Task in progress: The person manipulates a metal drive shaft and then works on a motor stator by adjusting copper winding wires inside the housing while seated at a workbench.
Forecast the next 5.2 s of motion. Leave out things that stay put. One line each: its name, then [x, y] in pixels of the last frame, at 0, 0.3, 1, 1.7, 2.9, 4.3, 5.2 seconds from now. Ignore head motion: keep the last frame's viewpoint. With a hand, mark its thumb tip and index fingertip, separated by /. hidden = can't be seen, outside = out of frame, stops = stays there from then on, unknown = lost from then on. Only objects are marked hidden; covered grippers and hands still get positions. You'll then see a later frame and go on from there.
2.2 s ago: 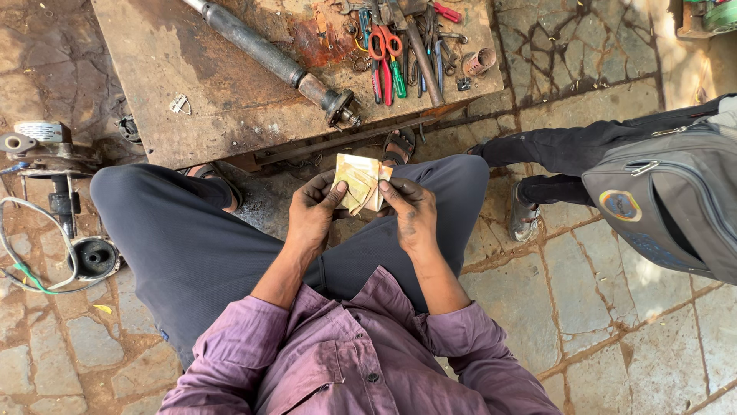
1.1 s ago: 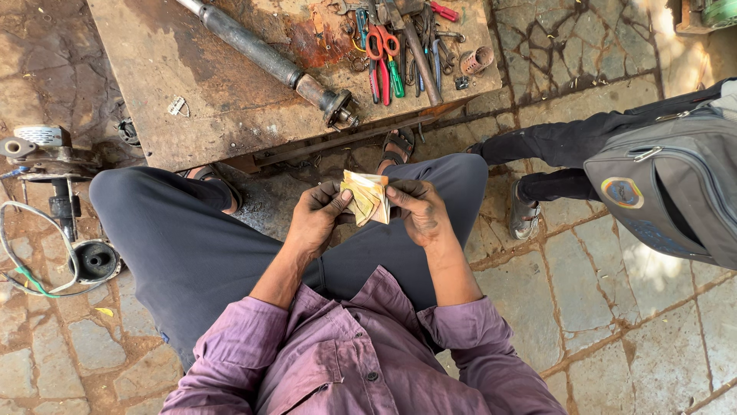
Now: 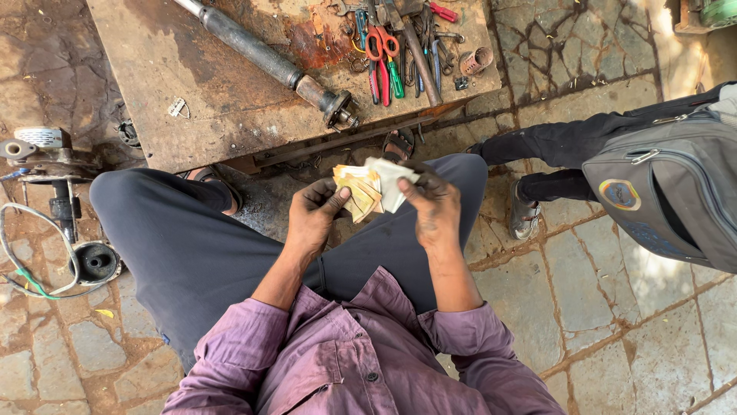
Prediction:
bundle of yellow-orange banknotes: [358, 191] [353, 189] [338, 199] stops
grey-green banknote: [391, 182] [512, 149] [704, 223] [704, 222] [707, 212] outside hidden
left hand: [346, 189]/[351, 184] [341, 189]/[343, 185] [327, 198]/[330, 197] stops
right hand: [403, 184]/[407, 174] [534, 162]/[526, 150] outside/[713, 242] [728, 245]/[698, 235] [723, 238]/[684, 238] outside outside

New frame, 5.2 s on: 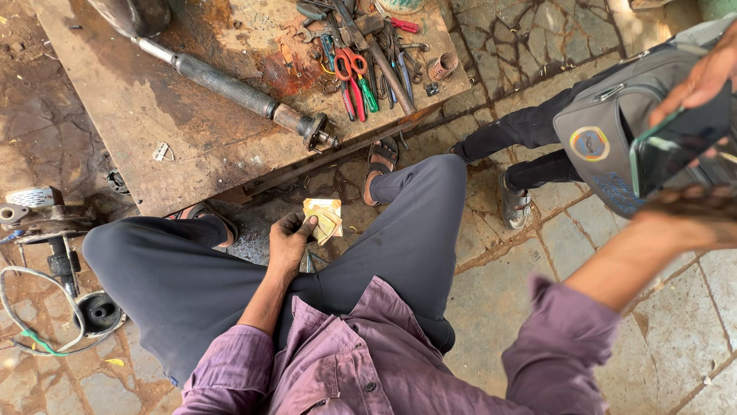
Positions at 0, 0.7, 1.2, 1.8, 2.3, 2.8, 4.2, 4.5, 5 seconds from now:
bundle of yellow-orange banknotes: [324, 219] [324, 220] [306, 210] [285, 191] [306, 257] hidden hidden hidden hidden
smartphone in green case: [682, 141] [542, 191] [428, 298] [308, 410] stops
metal drive shaft: [234, 89] [234, 89] [234, 89] [234, 89] [234, 89] [234, 89] [234, 89] [235, 100] [234, 109]
left hand: [315, 218]/[316, 217] [315, 218]/[318, 218] [296, 210]/[299, 206] [272, 195]/[274, 192] [258, 245]/[266, 226] [209, 216]/[214, 205] [258, 153]/[253, 148] [274, 106]/[263, 101] [269, 107]/[268, 120]
right hand: outside/[733, 188] [536, 220]/[547, 210] outside [271, 353]/[283, 319] [318, 277]/[323, 260] outside [325, 171]/[322, 155] [330, 172]/[343, 160] [326, 175]/[338, 169]

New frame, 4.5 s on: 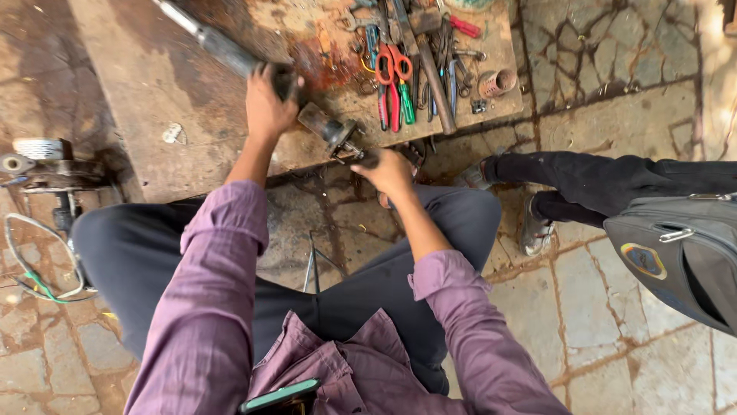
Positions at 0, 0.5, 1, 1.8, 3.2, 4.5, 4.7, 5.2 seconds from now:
metal drive shaft: [251, 67] [250, 72] [247, 76] [252, 75] [268, 89] [248, 88] [254, 86] [216, 75]
left hand: [298, 83]/[285, 74] [290, 75]/[287, 91] [284, 78]/[280, 92] [283, 79]/[280, 97] [289, 82]/[278, 79] [310, 221]/[308, 223] stops
right hand: [351, 168]/[367, 153] [345, 168]/[360, 160] [341, 179]/[366, 166] [358, 173]/[366, 159] [353, 157]/[375, 153] [351, 149]/[338, 160] [351, 145]/[347, 149] [327, 146]/[337, 130]

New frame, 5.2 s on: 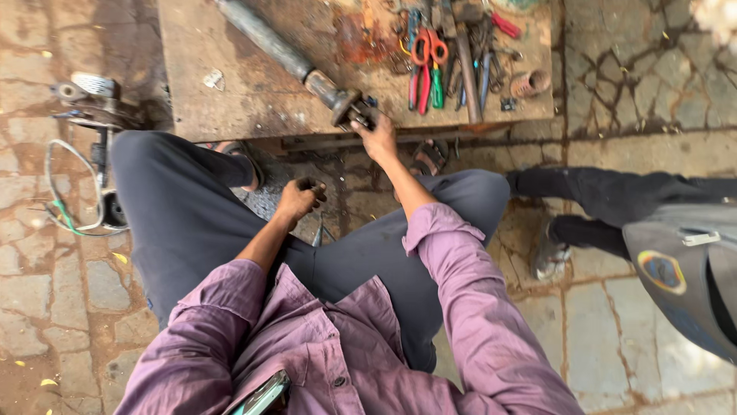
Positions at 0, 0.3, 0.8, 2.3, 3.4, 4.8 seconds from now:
left hand: [324, 186]/[324, 191] [326, 188]/[326, 193] [327, 188]/[328, 194] [333, 190]/[333, 198] [334, 186]/[334, 192] [340, 189]/[341, 194]
right hand: [353, 124]/[364, 113] [355, 132]/[379, 116] [362, 149]/[385, 129] [361, 150]/[378, 130] [361, 182]/[371, 162] [368, 180]/[377, 166]

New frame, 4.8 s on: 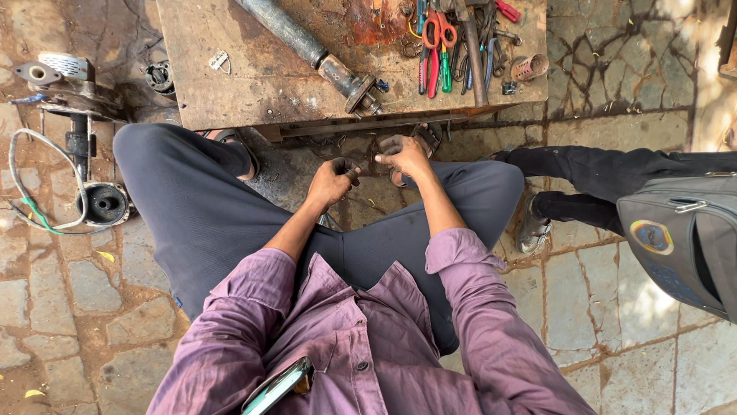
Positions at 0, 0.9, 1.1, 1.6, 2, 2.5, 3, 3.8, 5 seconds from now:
left hand: [358, 168]/[357, 174] [359, 170]/[355, 175] [358, 171]/[355, 176] [356, 176]/[349, 172] [359, 172]/[353, 170] [366, 155]/[355, 152] [371, 167]/[363, 164] [366, 173]/[359, 175] [365, 196]/[366, 191]
right hand: [378, 160]/[384, 147] [377, 161]/[384, 148] [377, 160]/[383, 148] [376, 156]/[383, 143] [378, 161]/[382, 150] [379, 159]/[385, 144] [380, 177]/[386, 162] [385, 152]/[396, 141] [386, 152]/[396, 141]

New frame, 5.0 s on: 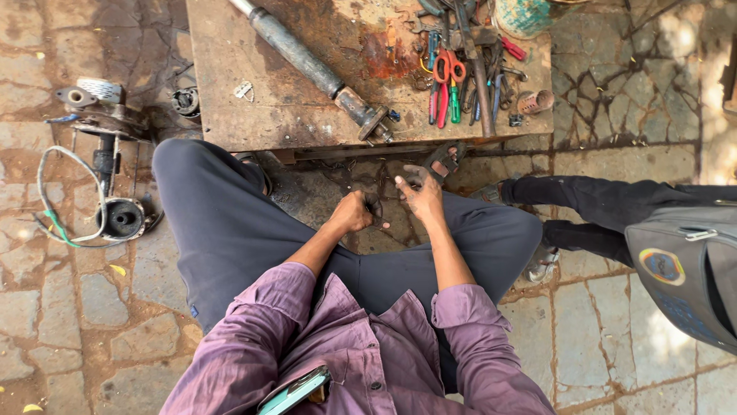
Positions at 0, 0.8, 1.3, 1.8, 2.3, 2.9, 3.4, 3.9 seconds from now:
metal drive shaft: [301, 58] [301, 58] [301, 58] [301, 58] [301, 58] [301, 58] [303, 82] [300, 85]
left hand: [375, 219]/[376, 215] [387, 215]/[377, 209] [388, 216]/[379, 211] [389, 215]/[379, 209] [390, 212]/[380, 204] [366, 164]/[356, 158] outside outside
right hand: [397, 179]/[406, 169] [398, 180]/[408, 171] [398, 181]/[407, 173] [398, 182]/[407, 174] [392, 182]/[401, 175] [392, 126]/[401, 105] [328, 128]/[352, 110] [317, 122]/[340, 116]

